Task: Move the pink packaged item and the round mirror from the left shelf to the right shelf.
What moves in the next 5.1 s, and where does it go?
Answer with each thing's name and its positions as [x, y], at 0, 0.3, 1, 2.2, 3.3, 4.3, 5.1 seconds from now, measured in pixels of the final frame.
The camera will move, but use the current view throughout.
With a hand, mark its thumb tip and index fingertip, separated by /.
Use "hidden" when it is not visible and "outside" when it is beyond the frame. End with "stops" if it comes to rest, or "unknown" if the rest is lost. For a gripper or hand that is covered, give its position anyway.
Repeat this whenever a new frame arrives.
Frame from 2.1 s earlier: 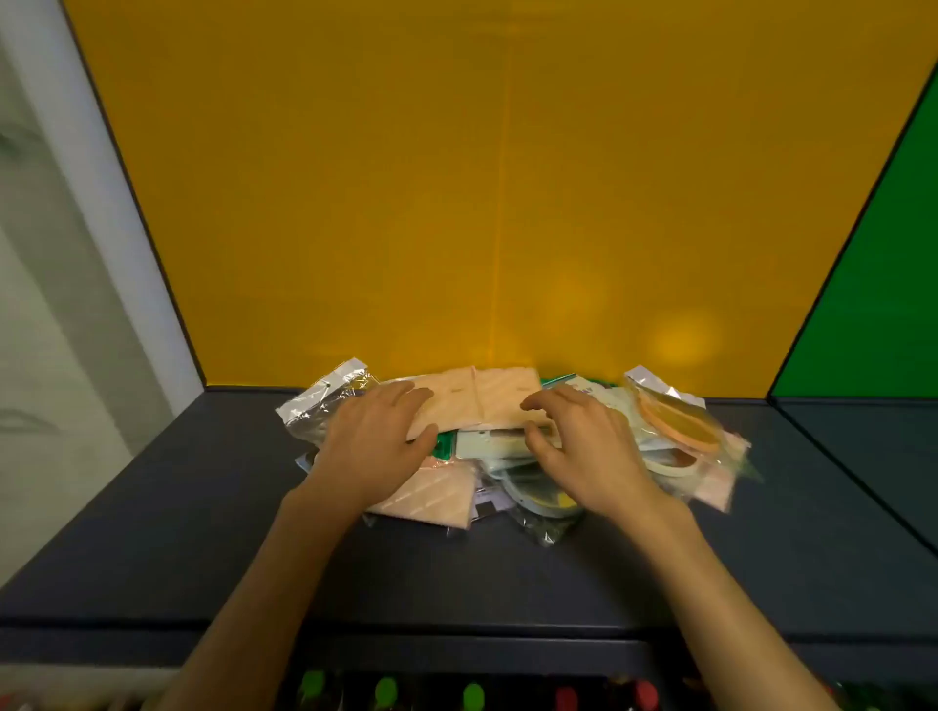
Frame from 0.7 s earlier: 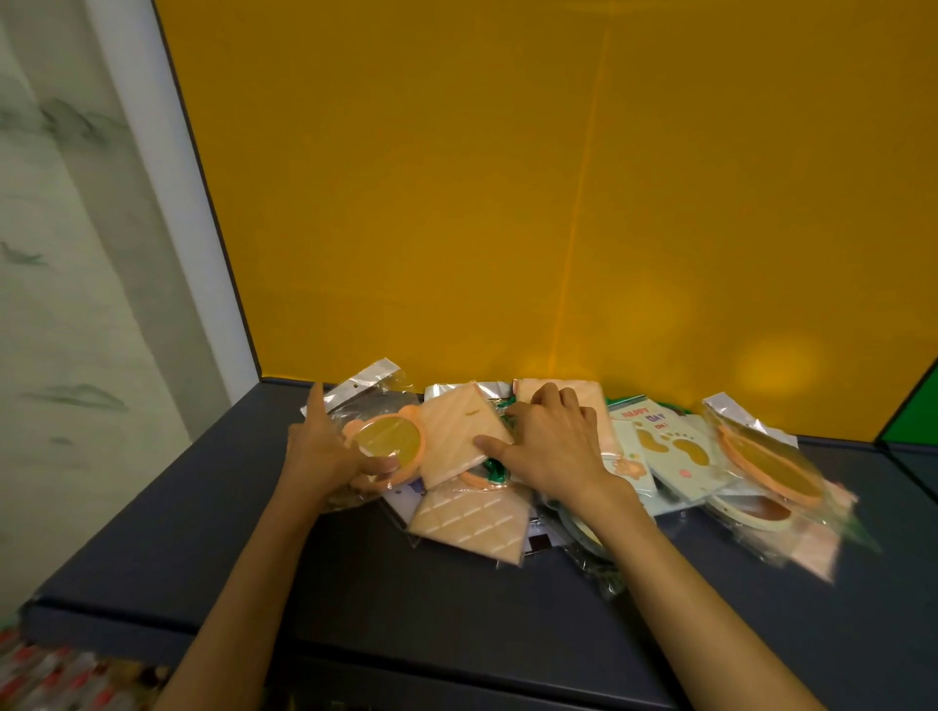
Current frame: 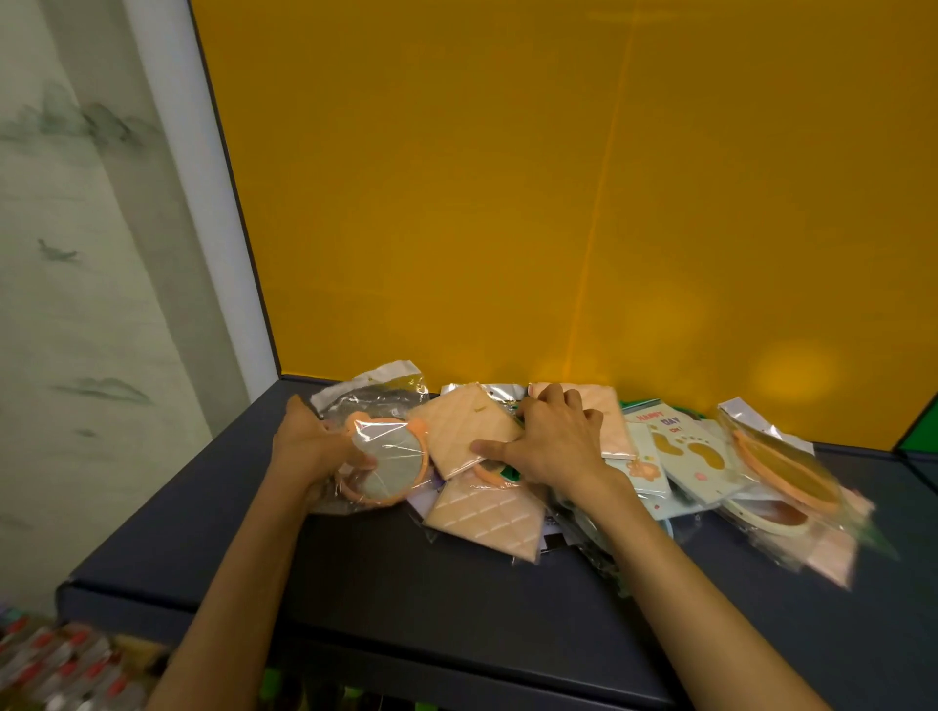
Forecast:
orange bear-ear round mirror in clear bag: [383, 457] [369, 437] [369, 402] outside outside outside outside
pink quilted packaged item: [463, 428] [461, 428] [474, 404] outside outside outside outside
left hand: [377, 461]/[318, 413] [367, 437]/[346, 414] [356, 415]/[355, 401] outside outside outside outside
right hand: [470, 443]/[519, 420] [470, 440]/[518, 416] [496, 400]/[512, 399] outside outside outside outside

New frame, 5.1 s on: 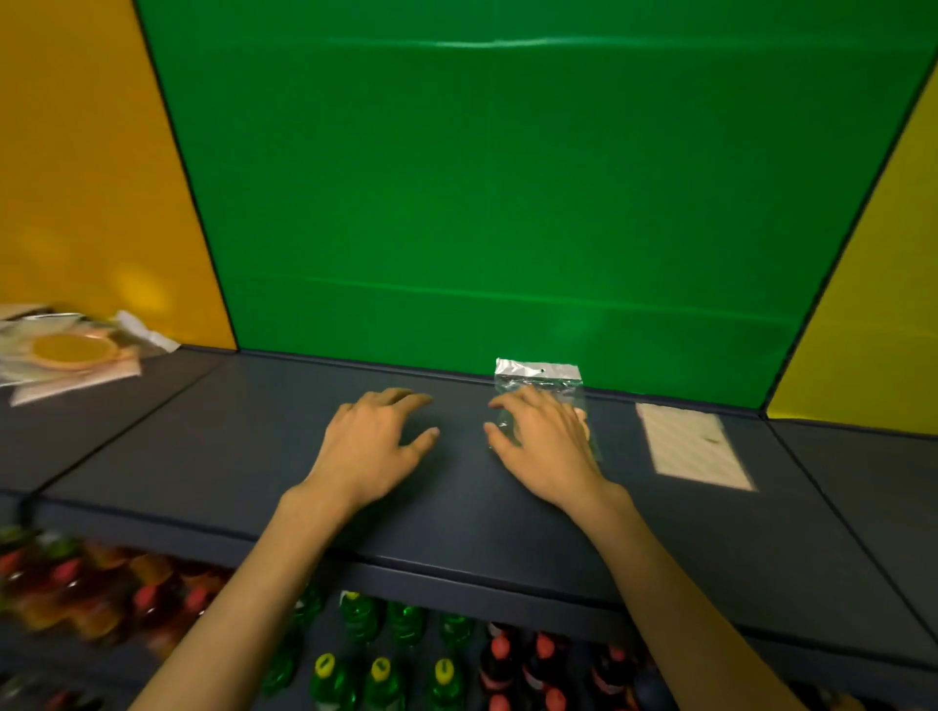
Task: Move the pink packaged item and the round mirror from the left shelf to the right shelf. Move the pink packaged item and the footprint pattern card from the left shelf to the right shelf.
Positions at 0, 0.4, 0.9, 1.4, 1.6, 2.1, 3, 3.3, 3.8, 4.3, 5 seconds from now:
pink quilted packaged item: hidden outside outside outside outside outside outside outside outside outside [118, 435]
footprint card pack with bear picture: hidden hidden outside outside outside outside outside outside outside [46, 371] [262, 524]
left hand: [436, 430]/[429, 395] [154, 454]/[167, 420] outside outside outside outside outside outside outside outside [121, 446]/[140, 428]
right hand: [489, 421]/[492, 403] [219, 435]/[235, 412] outside outside outside outside outside/[0, 318] outside/[3, 321] outside [21, 387]/[44, 387] [229, 565]/[254, 559]

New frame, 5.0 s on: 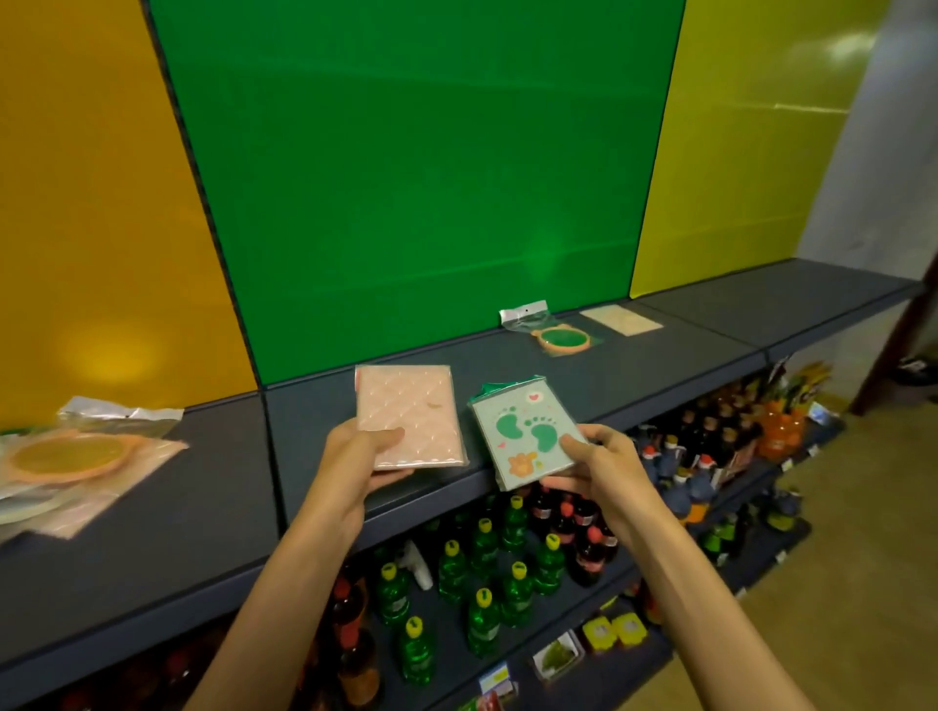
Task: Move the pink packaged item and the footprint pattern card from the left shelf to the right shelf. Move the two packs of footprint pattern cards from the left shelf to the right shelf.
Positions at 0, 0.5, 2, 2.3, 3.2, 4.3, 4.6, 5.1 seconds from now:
pink quilted packaged item: [409, 416] [439, 369] [617, 309] [622, 315] stops
footprint card pack with bear picture: [526, 431] [513, 368] [479, 362] stops
left hand: [400, 432]/[397, 416] [440, 377]/[427, 368] [622, 309]/[620, 305] [627, 310]/[620, 315] [567, 323]/[544, 310] [1, 589]/outside outside outside
right hand: [561, 439]/[557, 438] [528, 375]/[532, 370] [669, 299]/[665, 302] [680, 302]/[674, 303] [584, 314]/[569, 308] [127, 500]/[110, 479] outside outside

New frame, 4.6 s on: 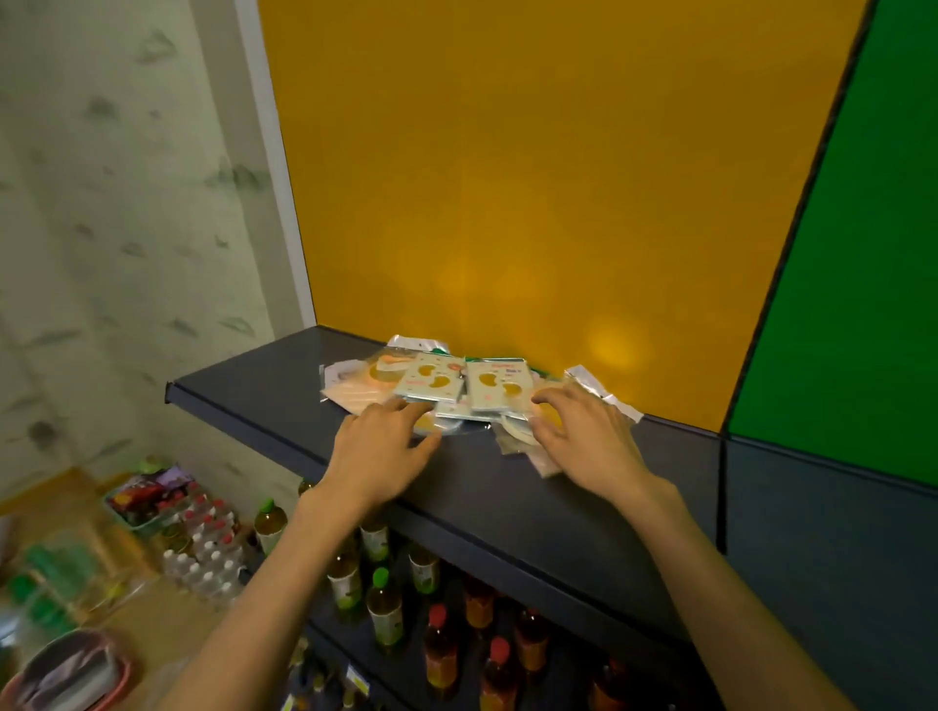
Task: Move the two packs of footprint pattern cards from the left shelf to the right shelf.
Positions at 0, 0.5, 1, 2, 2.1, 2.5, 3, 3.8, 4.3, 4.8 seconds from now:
footprint card pack with red badge: [432, 377] [432, 377] [426, 368] [389, 339] [393, 338] [480, 351] [704, 486] outside outside outside
footprint card pack with Happy Day text: [498, 384] [498, 384] [489, 382] [458, 371] [457, 369] [546, 371] [907, 602] outside outside outside
left hand: [439, 428]/[432, 398] [431, 377]/[420, 355] [421, 376]/[396, 357] [370, 345]/[375, 343] [374, 345]/[380, 340] [457, 363]/[462, 353] [675, 510]/[671, 479] outside outside outside
right hand: [533, 414]/[533, 395] [519, 377]/[527, 364] [481, 384]/[518, 364] [451, 381]/[485, 385] [463, 374]/[478, 376] [564, 399]/[566, 391] outside outside outside outside

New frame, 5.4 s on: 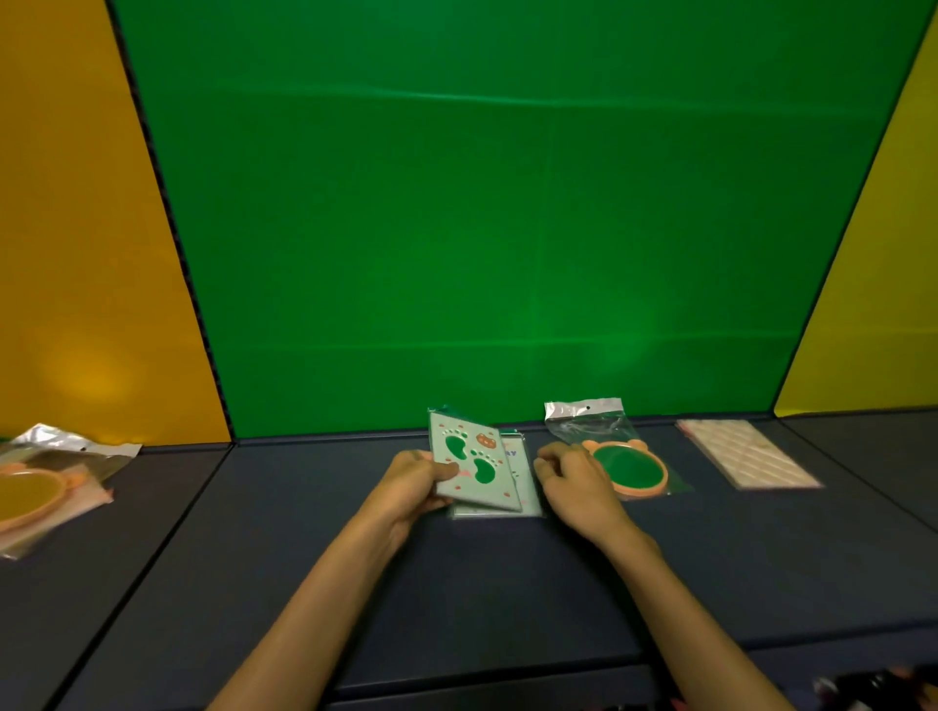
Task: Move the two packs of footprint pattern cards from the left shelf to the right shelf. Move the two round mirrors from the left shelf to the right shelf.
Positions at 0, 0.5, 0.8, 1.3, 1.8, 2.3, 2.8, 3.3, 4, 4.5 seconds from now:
footprint card pack with red badge: [473, 460] [494, 472] [484, 477] stops
left hand: [456, 470]/[458, 470] [478, 479]/[454, 488] [433, 480]/[418, 449] [201, 550]/[188, 506] outside outside outside outside outside outside
right hand: [539, 459]/[538, 459] [539, 460]/[534, 451] [483, 459]/[475, 444] [253, 524]/[253, 494] outside outside outside outside outside outside

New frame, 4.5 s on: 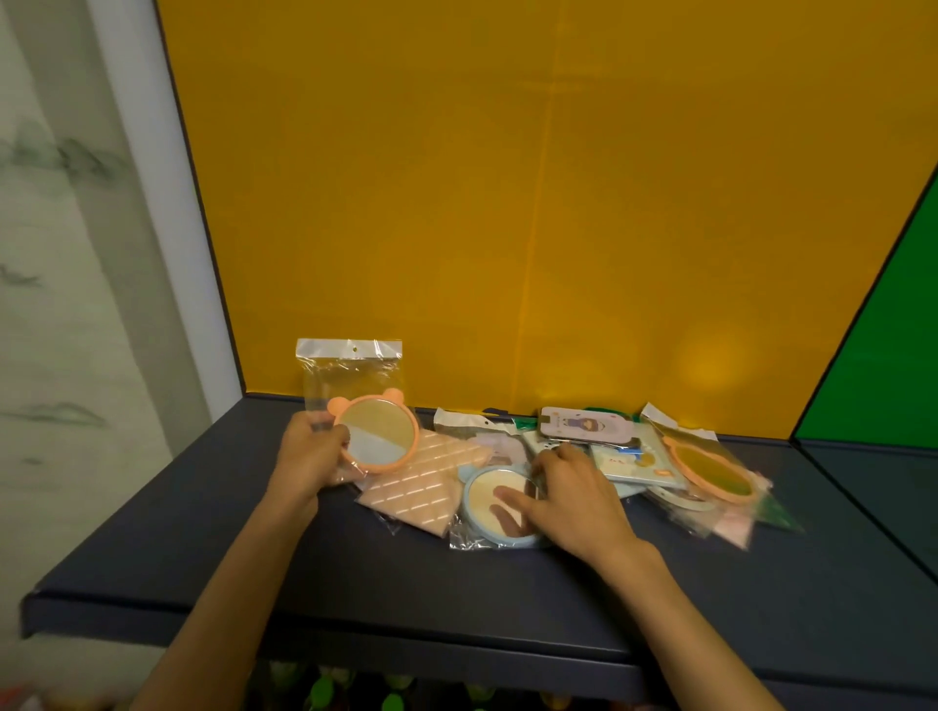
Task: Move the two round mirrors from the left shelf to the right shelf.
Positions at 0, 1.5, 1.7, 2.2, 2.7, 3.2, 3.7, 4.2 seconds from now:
orange bear-ear round mirror in clear bag: [375, 432] [679, 497] [855, 558] outside outside outside outside outside
blue bear-ear round mirror in clear bag: [504, 504] [833, 578] outside outside outside outside outside outside
left hand: [345, 433]/[337, 418] [650, 496]/[645, 477] [822, 554]/[806, 529] outside outside outside outside outside
right hand: [498, 487]/[533, 472] [907, 576]/[882, 573] outside outside outside outside outside outside

